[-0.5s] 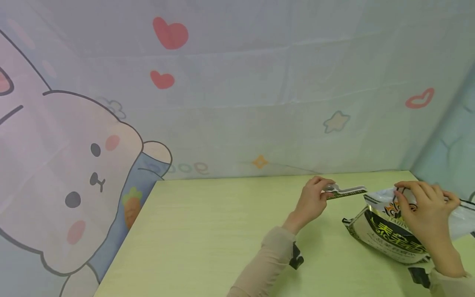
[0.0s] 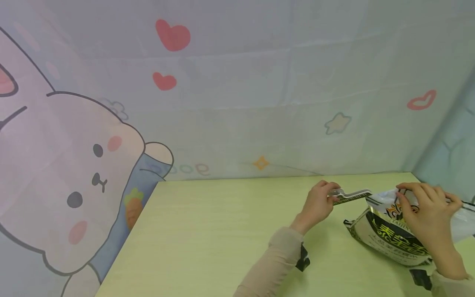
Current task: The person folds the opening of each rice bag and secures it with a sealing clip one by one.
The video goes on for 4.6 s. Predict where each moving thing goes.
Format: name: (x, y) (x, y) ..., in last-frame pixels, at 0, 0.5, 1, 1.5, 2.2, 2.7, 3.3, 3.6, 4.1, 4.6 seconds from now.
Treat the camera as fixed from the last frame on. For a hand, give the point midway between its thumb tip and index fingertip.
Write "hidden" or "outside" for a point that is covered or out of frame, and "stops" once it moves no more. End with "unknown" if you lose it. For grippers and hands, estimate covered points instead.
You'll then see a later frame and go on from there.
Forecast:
white and black sealing clip: (351, 196) (351, 197) (350, 199) (350, 200) (351, 200) (355, 200) (362, 199) (366, 198) (373, 195) (377, 195)
left hand: (329, 190) (332, 193) (330, 194) (329, 195) (330, 196) (333, 195) (339, 193) (342, 190) (346, 188) (350, 187)

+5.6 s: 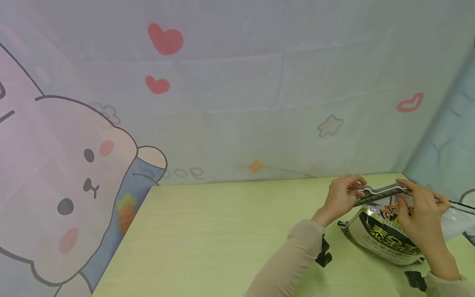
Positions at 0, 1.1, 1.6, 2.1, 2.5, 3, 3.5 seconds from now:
left hand: (352, 186) (355, 185) (357, 183) (346, 197) stops

